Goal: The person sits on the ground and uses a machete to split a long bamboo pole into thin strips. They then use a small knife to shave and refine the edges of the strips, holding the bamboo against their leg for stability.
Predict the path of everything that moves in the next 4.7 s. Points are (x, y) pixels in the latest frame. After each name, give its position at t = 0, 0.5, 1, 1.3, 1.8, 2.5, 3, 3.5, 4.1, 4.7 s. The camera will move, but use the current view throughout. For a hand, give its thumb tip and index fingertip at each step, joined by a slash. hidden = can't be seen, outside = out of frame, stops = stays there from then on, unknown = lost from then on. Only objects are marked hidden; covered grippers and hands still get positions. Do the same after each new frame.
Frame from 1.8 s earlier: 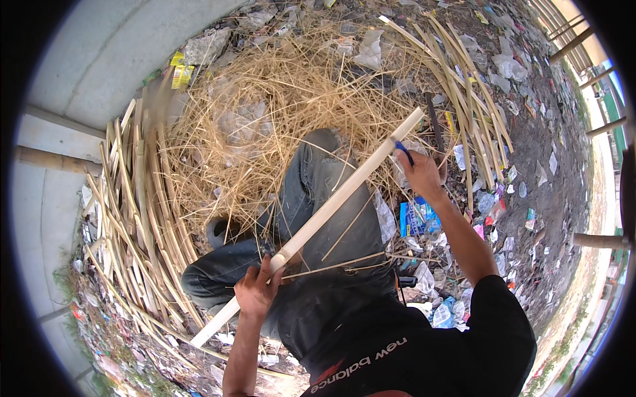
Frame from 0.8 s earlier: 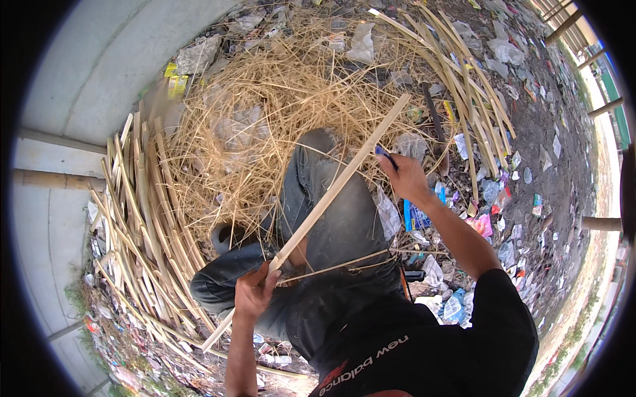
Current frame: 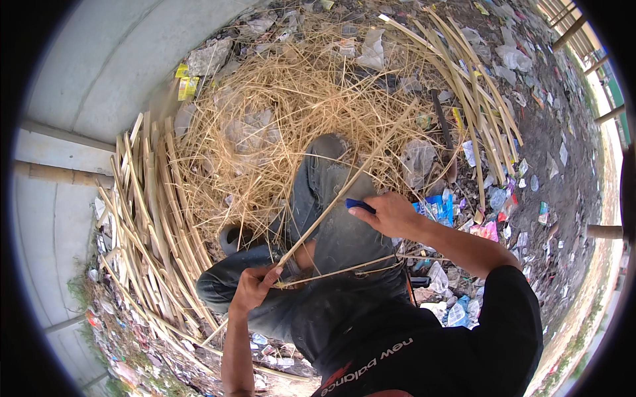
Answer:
long flat bamboo strip: (313, 226) (312, 230) (310, 227) (311, 225) (308, 228) (306, 231) (310, 229) (311, 228) (323, 222) (332, 213)
blue utility knife: (359, 205) (414, 150) (423, 124) (439, 112) (407, 149) (431, 123) (433, 126) (401, 137) (381, 161) (365, 187)
left hand: (280, 270)/(277, 269) (274, 274)/(272, 274) (273, 270)/(268, 266) (270, 272)/(265, 266) (267, 272)/(263, 269) (269, 270)/(263, 266) (272, 273)/(268, 270) (275, 272)/(272, 269) (293, 263)/(289, 261) (317, 240)/(311, 241)
right hand: (358, 199)/(376, 201) (409, 153)/(419, 167) (414, 126)/(426, 144) (436, 121)/(440, 137) (411, 148)/(414, 144) (425, 123)/(426, 125) (428, 122)/(430, 127) (401, 139)/(406, 150) (377, 162)/(388, 172) (360, 188)/(371, 196)

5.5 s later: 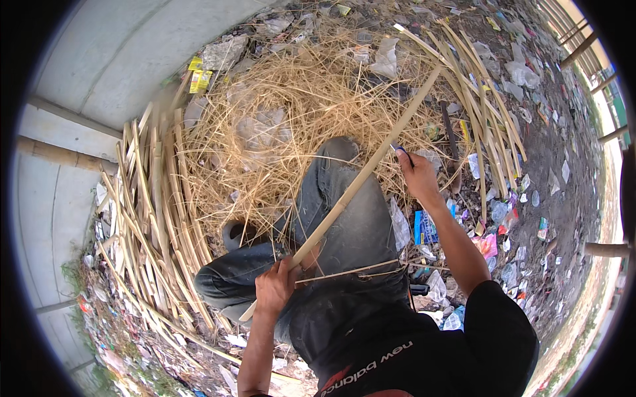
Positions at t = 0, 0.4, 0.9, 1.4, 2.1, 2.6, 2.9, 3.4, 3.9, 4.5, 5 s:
long flat bamboo strip: (347, 197) (348, 203) (349, 204) (349, 204) (363, 194) (342, 137) (283, 113) (135, 212) (205, 240) (303, 270) (317, 250)
blue utility knife: (401, 152) (373, 189) (376, 189) (364, 206) (368, 227) (367, 170) (365, 224) (472, 157) (355, 177) (402, 143) (407, 136)
left hand: (295, 270)/(290, 258) (296, 268)/(293, 261) (304, 263)/(299, 261) (312, 257)/(306, 254) (322, 248)/(315, 237) (318, 215)/(304, 199) (277, 191)/(269, 180) (157, 222)/(156, 200) (257, 206)/(245, 206) (344, 280)/(338, 255) (310, 267)/(308, 252)
right hand: (397, 154)/(404, 167) (373, 184)/(384, 194) (377, 181)/(386, 193) (363, 198)/(374, 206) (360, 217)/(379, 234) (338, 173)/(343, 178) (344, 212)/(351, 221) (478, 133)/(467, 135) (333, 178)/(354, 162) (387, 153)/(395, 149) (410, 140)/(414, 138)

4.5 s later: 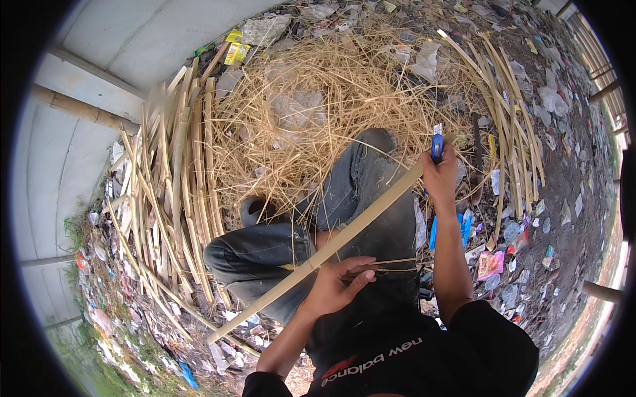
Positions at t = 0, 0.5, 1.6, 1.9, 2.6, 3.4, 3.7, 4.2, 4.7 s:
long flat bamboo strip: (323, 254) (339, 237) (355, 224) (362, 220) (341, 238) (346, 230) (336, 238) (341, 233) (337, 231)
blue utility knife: (437, 146) (444, 139) (420, 171) (389, 205) (471, 152) (398, 204) (472, 164) (426, 176) (419, 181)
left hand: (363, 270)/(360, 244) (328, 253)/(328, 237) (358, 225)/(351, 247) (363, 222)/(356, 246) (321, 259)/(314, 277) (328, 248)/(320, 265) (310, 260)/(302, 277) (322, 250)/(314, 268) (315, 251)/(305, 266)
right hand: (422, 153)/(430, 150) (447, 144)/(449, 143) (412, 177)/(423, 182) (385, 210)/(401, 214) (465, 151)/(470, 167) (401, 199)/(417, 205) (464, 158)/(467, 177) (419, 178)/(430, 186) (418, 182)/(429, 187)

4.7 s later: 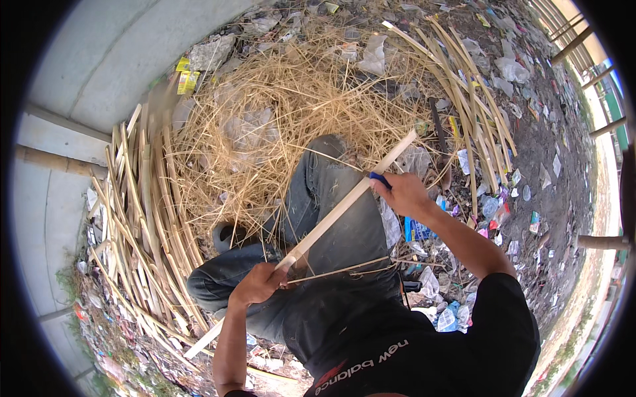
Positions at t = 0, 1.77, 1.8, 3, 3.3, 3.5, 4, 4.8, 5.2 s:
long flat bamboo strip: (305, 244) (295, 251) (293, 251) (297, 249) (310, 240) (306, 242) (297, 248) (307, 250) (318, 242)
blue utility knife: (379, 179) (436, 134) (443, 132) (466, 130) (373, 197) (429, 164) (452, 145) (383, 185) (367, 201)
left hand: (287, 267)/(282, 284) (267, 283)/(262, 300) (265, 284)/(259, 301) (272, 278)/(264, 281) (285, 269)/(277, 270) (277, 274)/(270, 275) (267, 279)/(259, 280) (283, 272)/(280, 272) (313, 245)/(311, 245)
right hand: (377, 180)/(390, 182) (420, 134)/(427, 150) (429, 129)/(435, 147) (462, 124)/(463, 144) (380, 189)/(393, 198) (410, 165)/(419, 182) (442, 146)/(446, 162) (377, 185)/(384, 191) (360, 202)/(369, 207)

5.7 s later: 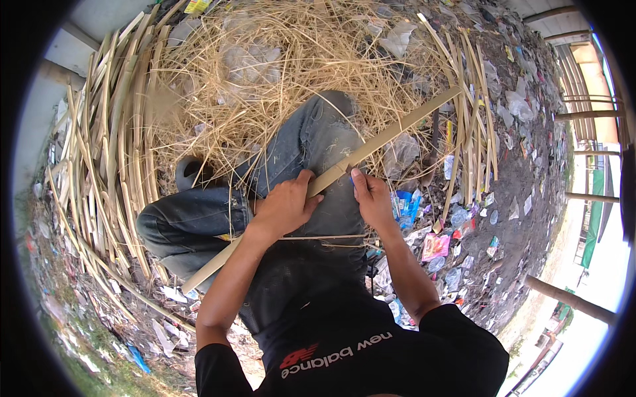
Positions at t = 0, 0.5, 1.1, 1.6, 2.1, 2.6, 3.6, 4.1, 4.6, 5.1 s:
long flat bamboo strip: (322, 182) (309, 188) (311, 179) (309, 179) (315, 177) (314, 178) (319, 173) (329, 170) (340, 163) (343, 159)
blue utility knife: (354, 174) (379, 160) (360, 166) (368, 151) (354, 165) (372, 155) (360, 158) (341, 177) (350, 171) (342, 174)
left hand: (318, 195)/(307, 185) (281, 216)/(284, 193) (299, 196)/(298, 183) (289, 201)/(288, 190) (303, 191)/(303, 181) (297, 194)/(298, 180) (293, 197)/(292, 194) (316, 187)/(315, 184) (253, 243)/(247, 221) (255, 242)/(248, 249)
right hand: (353, 172)/(354, 187) (372, 157)/(375, 168) (353, 164)/(361, 177) (361, 147)/(363, 158) (349, 161)/(351, 176) (366, 149)/(367, 157) (354, 156)/(359, 164) (330, 177)/(343, 184) (338, 167)/(345, 179) (333, 173)/(342, 179)

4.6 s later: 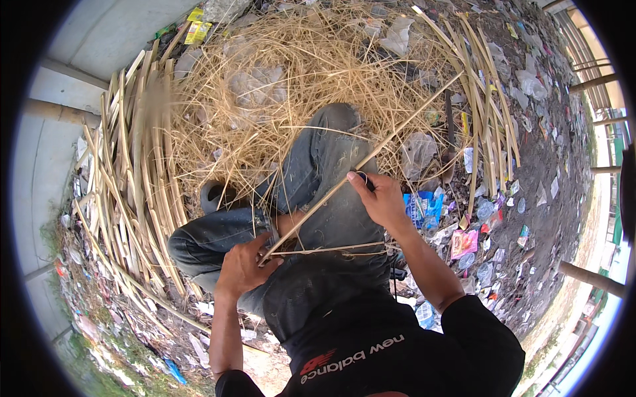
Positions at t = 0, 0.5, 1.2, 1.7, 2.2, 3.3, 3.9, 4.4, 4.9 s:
long flat bamboo strip: (353, 173) (356, 168) (378, 135) (371, 139) (370, 135) (202, 209) (249, 217) (256, 206) (257, 218)
blue utility knife: (364, 180) (357, 183) (348, 201) (354, 188) (375, 192) (372, 190) (386, 132) (379, 144) (325, 165)
left hand: (277, 258)/(270, 238) (279, 256)/(274, 263) (335, 212)/(327, 210) (333, 221)/(336, 199) (316, 181)/(339, 192) (247, 211)/(241, 184) (275, 198)/(269, 180) (270, 200)/(264, 175) (275, 203)/(273, 178)
right hand: (351, 178)/(361, 187) (348, 184)/(357, 188) (333, 201)/(342, 204) (338, 191)/(344, 181) (354, 204)/(361, 192) (365, 202)/(352, 173) (378, 137)/(386, 139) (367, 149)/(373, 152) (320, 173)/(333, 169)

